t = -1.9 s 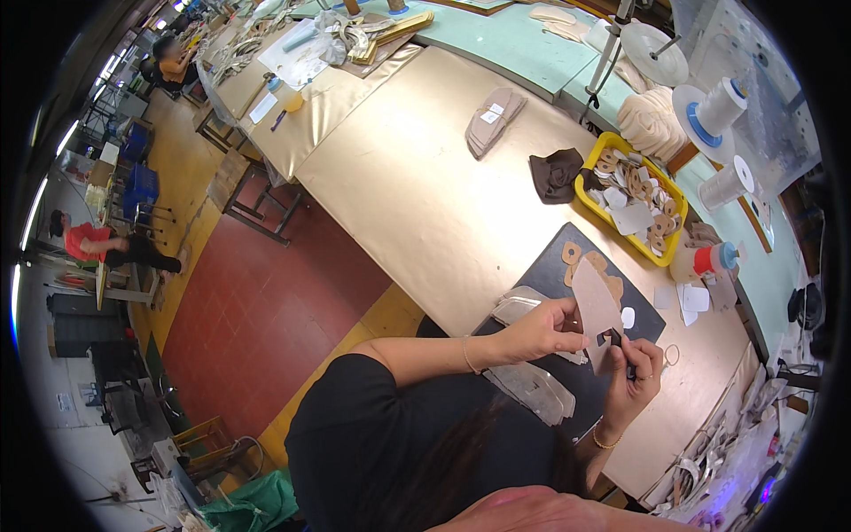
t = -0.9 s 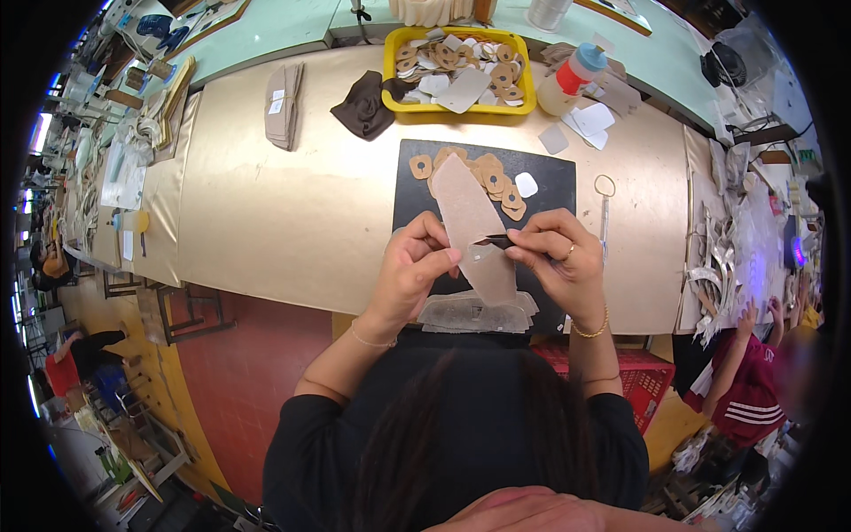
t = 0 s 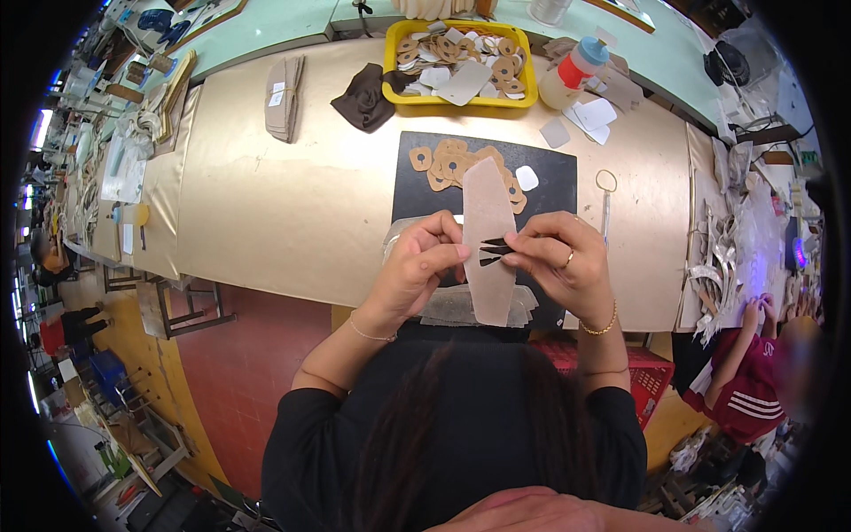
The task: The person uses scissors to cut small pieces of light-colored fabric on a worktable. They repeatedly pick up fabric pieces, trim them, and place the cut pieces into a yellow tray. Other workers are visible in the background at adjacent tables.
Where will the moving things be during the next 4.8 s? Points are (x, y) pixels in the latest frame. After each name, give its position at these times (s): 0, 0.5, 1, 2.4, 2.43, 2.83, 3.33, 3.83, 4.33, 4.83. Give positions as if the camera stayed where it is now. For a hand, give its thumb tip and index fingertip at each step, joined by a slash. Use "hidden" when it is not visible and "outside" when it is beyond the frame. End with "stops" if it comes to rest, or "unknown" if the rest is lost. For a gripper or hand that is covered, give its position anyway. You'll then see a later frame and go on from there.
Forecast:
black thread snips: (507, 249) (508, 250) (507, 253) (544, 326) (550, 315) (588, 263) (579, 258) (520, 243) (522, 251) (475, 257)
beige and silver fabric piece with slot: (488, 243) (489, 245) (491, 249) (497, 284) (490, 279) (437, 223) (480, 308) (472, 307) stops
beige and silver fabric piece with slot: hidden hidden hidden hidden hidden (453, 239) (453, 239) (473, 241) (457, 226) (413, 196)
left hand: (465, 246)/(456, 243) (462, 251)/(454, 246) (469, 253)/(460, 248) (475, 267)/(475, 264) (469, 260)/(471, 255) (441, 241)/(448, 234) (473, 293)/(473, 282) (447, 250)/(439, 221) (427, 224)/(422, 223) (371, 175)/(386, 174)
right hand: (507, 261)/(511, 242) (510, 262)/(515, 245) (509, 267)/(515, 248) (550, 325)/(548, 305) (557, 323)/(554, 300) (576, 279)/(586, 250) (561, 271)/(573, 244) (510, 262)/(513, 239) (496, 273)/(504, 239) (468, 273)/(474, 245)

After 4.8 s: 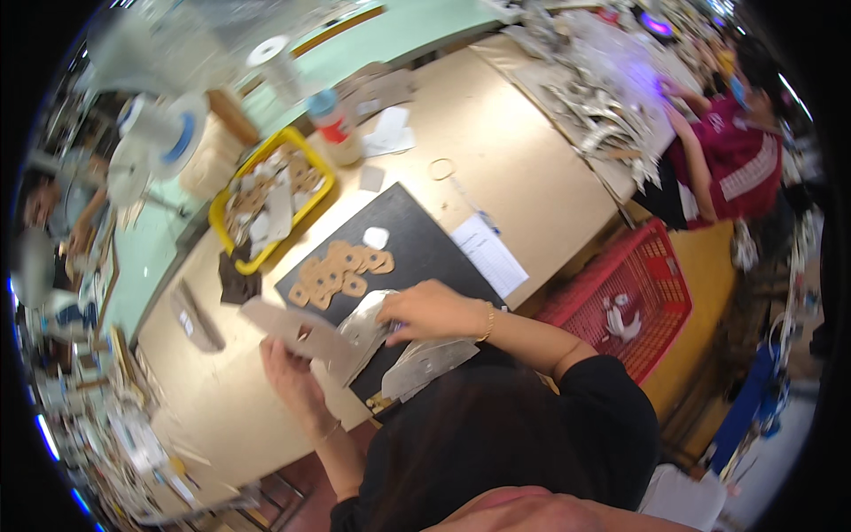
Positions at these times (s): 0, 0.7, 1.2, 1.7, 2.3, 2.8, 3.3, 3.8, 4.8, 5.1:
black thread snips: (394, 327) (390, 298) (394, 303) (388, 301) (390, 293) (393, 298) (392, 299) (391, 297) (391, 302) (429, 252)
beige and silver fabric piece with slot: (303, 335) (338, 310) (339, 313) (346, 311) (350, 310) (355, 318) (360, 309) (365, 306) (372, 312) (388, 316)
left hand: (272, 342)/(282, 330) (340, 315)/(343, 307) (341, 316)/(344, 309) (343, 319)/(346, 310) (347, 320)/(347, 315) (343, 323)/(340, 321) (350, 324)/(345, 320) (351, 321)/(348, 319) (356, 325)/(355, 324) (403, 355)/(398, 349)
right hand: (397, 343)/(385, 319) (391, 314)/(374, 289) (393, 317)/(378, 297) (393, 313)/(381, 297) (394, 307)/(380, 288) (396, 313)/(380, 292) (396, 315)/(382, 290) (395, 309)/(384, 289) (397, 310)/(387, 294) (420, 267)/(414, 249)

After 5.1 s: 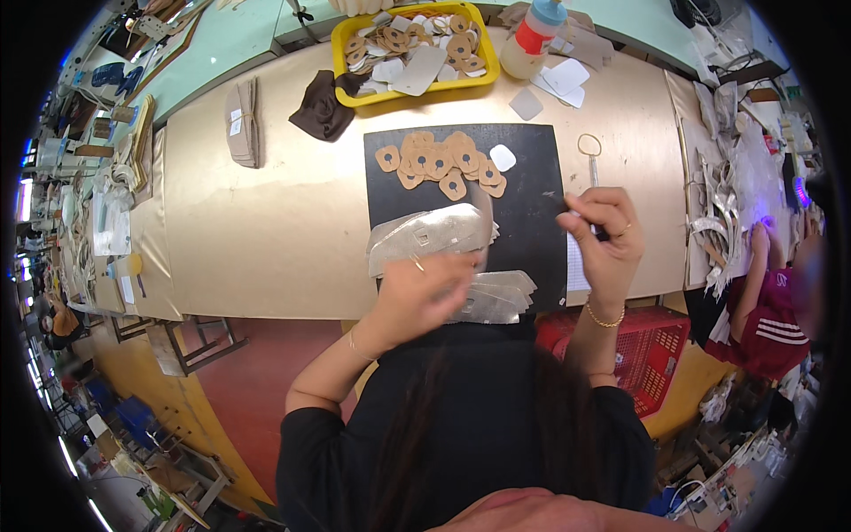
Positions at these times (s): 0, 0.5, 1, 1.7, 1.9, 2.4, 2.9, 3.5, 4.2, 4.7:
black thread snips: (574, 213) (564, 211) (583, 225) (580, 204) (515, 199) (474, 230) (471, 234) (475, 234) (530, 218) (564, 209)
beige and silver fabric piece with slot: (479, 239) (469, 302) stops
beige and silver fabric piece with slot: (425, 235) (425, 235) (440, 231) (436, 224) (387, 213) (429, 210) (433, 211) (444, 210) (434, 205) (443, 203)
left hand: (470, 286)/(467, 277) (444, 255)/(439, 232) (445, 246)/(445, 234) (431, 231)/(429, 223) (365, 202)/(376, 204) (398, 199)/(410, 195) (412, 197)/(423, 189) (423, 201)/(426, 194) (411, 200)/(415, 192) (436, 208)/(431, 175)
right hand: (553, 219)/(564, 201) (545, 217)/(560, 193) (576, 199)/(580, 215) (589, 188)/(578, 189) (511, 208)/(517, 205) (460, 248)/(473, 215) (464, 252)/(475, 225) (467, 247)/(481, 228) (532, 209)/(540, 202) (556, 214)/(560, 202)

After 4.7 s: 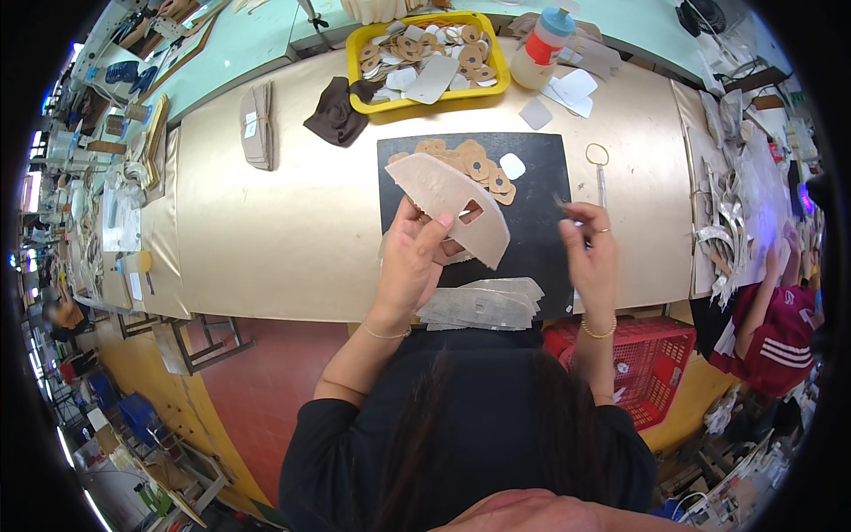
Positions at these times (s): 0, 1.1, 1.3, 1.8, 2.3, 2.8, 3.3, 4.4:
black thread snips: (572, 217) (509, 217) (509, 219) (509, 220) (509, 221) (510, 222) (510, 223) (514, 237)
beige and silver fabric piece with slot: (455, 206) (452, 209) (452, 210) (454, 211) (454, 214) (453, 215) (451, 215) (478, 224)
left hand: (448, 213)/(443, 181) (449, 233)/(452, 188) (450, 232)/(446, 189) (451, 233)/(446, 190) (454, 239)/(450, 193) (458, 240)/(452, 192) (453, 239)/(444, 191) (457, 228)/(440, 215)
right hand: (564, 221)/(568, 210) (507, 233)/(514, 205) (508, 233)/(514, 207) (509, 237)/(515, 208) (510, 236)/(516, 205) (512, 236)/(516, 207) (515, 236)/(521, 210) (515, 253)/(525, 230)

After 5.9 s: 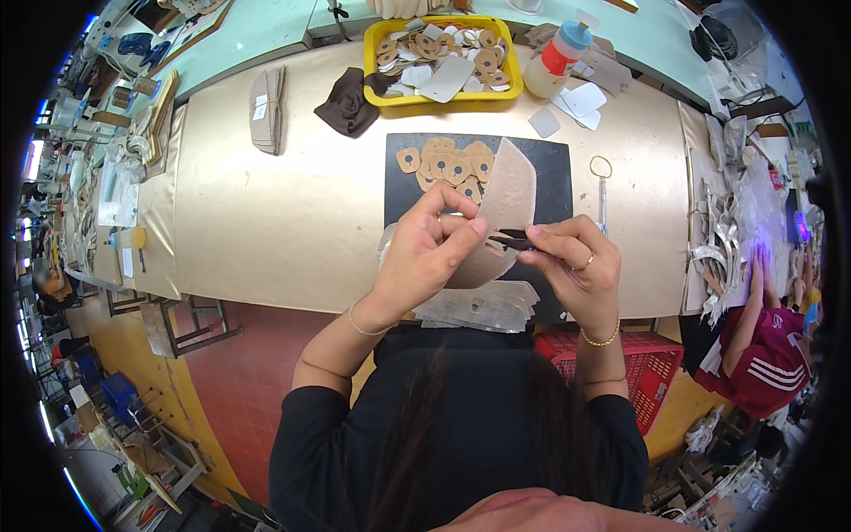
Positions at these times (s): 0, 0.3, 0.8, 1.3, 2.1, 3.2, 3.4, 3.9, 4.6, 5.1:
black thread snips: (519, 239) (518, 242) (518, 242) (519, 244) (518, 246) (586, 253) (536, 261) (529, 265) (614, 246) (551, 216)
beige and silver fabric piece with slot: (500, 226) (502, 229) (503, 230) (504, 232) (506, 236) (516, 225) (518, 209) (514, 224) (473, 321) (479, 311)
left hand: (480, 221)/(470, 215) (482, 224)/(473, 216) (483, 223)/(475, 220) (486, 226)/(477, 221) (489, 227)/(483, 223) (496, 212)/(490, 211) (491, 213)/(485, 211) (492, 219)/(488, 211) (472, 345)/(463, 325) (472, 319)/(475, 297)
right hand: (521, 255)/(529, 232) (524, 255)/(532, 239) (524, 257)/(531, 241) (525, 256)/(533, 247) (525, 257)/(532, 247) (582, 250)/(581, 238) (521, 271)/(540, 254) (517, 274)/(535, 260) (623, 256)/(616, 230) (561, 221)/(542, 204)

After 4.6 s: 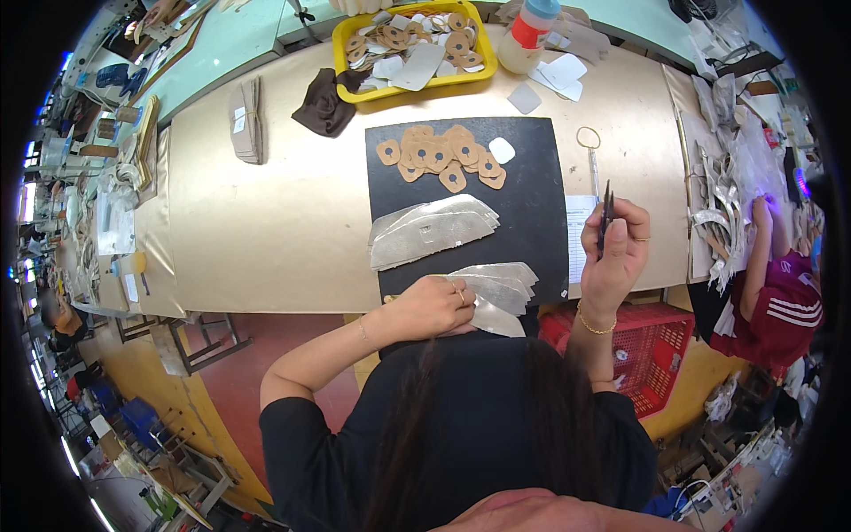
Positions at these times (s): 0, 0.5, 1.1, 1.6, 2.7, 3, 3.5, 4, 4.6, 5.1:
black thread snips: (606, 217) (538, 192) (561, 193) (573, 219) (469, 231) (467, 224) (484, 213) (503, 209) (495, 211) (505, 193)
beige and silver fabric piece with slot: (472, 309) (479, 297) (472, 290) stops
beige and silver fabric piece with slot: (428, 233) (428, 233) (428, 233) (430, 227) (365, 206) (323, 203) (407, 206) (451, 211) (442, 203) (431, 210)
left hand: (473, 333)/(462, 313) (472, 306)/(473, 283) (468, 275)/(460, 254) (452, 250)/(448, 222) (349, 200)/(350, 199) (297, 193)/(305, 187) (395, 196)/(402, 193) (421, 206)/(419, 189) (439, 219)/(429, 187) (417, 204)/(419, 189)
right hand: (617, 227)/(607, 200) (548, 196)/(528, 181) (572, 183)/(566, 178) (587, 219)/(583, 213) (468, 234)/(465, 222) (461, 226)/(461, 217) (452, 225)/(449, 194) (470, 216)/(471, 216) (466, 212)/(469, 210) (485, 202)/(493, 176)

